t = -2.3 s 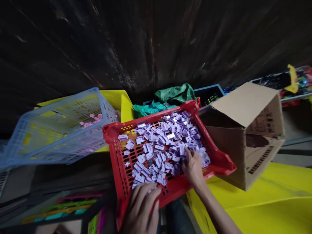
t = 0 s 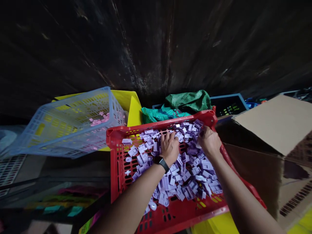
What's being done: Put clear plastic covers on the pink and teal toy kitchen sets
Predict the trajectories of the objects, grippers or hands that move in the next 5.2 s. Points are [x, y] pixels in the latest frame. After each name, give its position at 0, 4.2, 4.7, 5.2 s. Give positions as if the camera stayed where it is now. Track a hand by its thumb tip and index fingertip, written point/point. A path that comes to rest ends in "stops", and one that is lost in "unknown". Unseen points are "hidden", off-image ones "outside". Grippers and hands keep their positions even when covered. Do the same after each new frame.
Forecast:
left hand: [175, 143]/[177, 141] outside unknown
right hand: [202, 133]/[200, 131] outside outside outside

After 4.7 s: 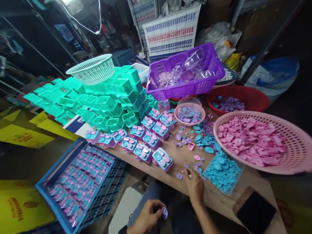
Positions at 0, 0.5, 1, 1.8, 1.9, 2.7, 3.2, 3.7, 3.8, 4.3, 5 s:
right hand: [183, 167]/[184, 169] [180, 147]/[178, 144] [181, 142]/[182, 140] [180, 174]/[183, 172] [178, 178]/[179, 175] [177, 181]/[174, 173] [177, 184]/[172, 174] [179, 184]/[173, 176] [179, 182]/[174, 175] [196, 171]/[194, 166] [172, 179]/[176, 177]

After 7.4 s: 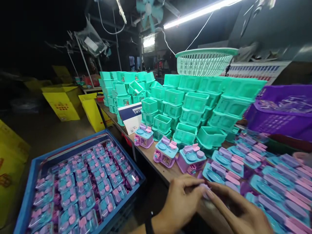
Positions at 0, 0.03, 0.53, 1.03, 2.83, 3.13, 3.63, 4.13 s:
small lilac round toy lid: [204, 189] [197, 182] [169, 151] hidden hidden hidden hidden hidden
small lilac round toy lid: hidden hidden hidden hidden [181, 167] [153, 138] [147, 133] hidden
left hand: [206, 188]/[208, 182] [198, 180]/[201, 175] [164, 152]/[173, 147] [161, 154]/[173, 149] [183, 166]/[183, 163] [153, 135]/[156, 136] [140, 138]/[149, 133] [139, 138]/[149, 132]

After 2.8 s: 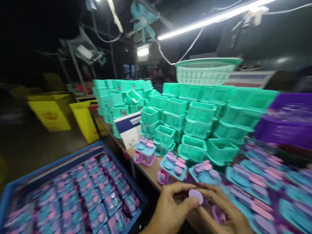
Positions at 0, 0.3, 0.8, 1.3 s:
small lilac round toy lid: [195, 197] [156, 157] [147, 148] hidden
left hand: [201, 200]/[196, 189] [156, 154]/[159, 153] [139, 154]/[149, 148] [138, 155]/[149, 147]
right hand: [187, 194]/[183, 184] [156, 160]/[153, 156] [149, 150]/[147, 148] [149, 150]/[147, 151]

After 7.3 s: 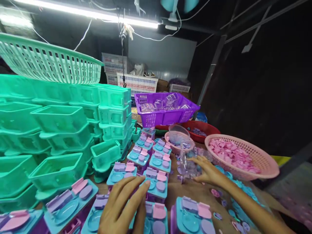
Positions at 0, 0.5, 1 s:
clear plastic cover: [188, 162] [198, 165] outside
left hand: [140, 194]/[152, 184] [198, 206]/[192, 169] outside
right hand: [196, 178]/[187, 162] [204, 182]/[197, 164] outside/[265, 220]

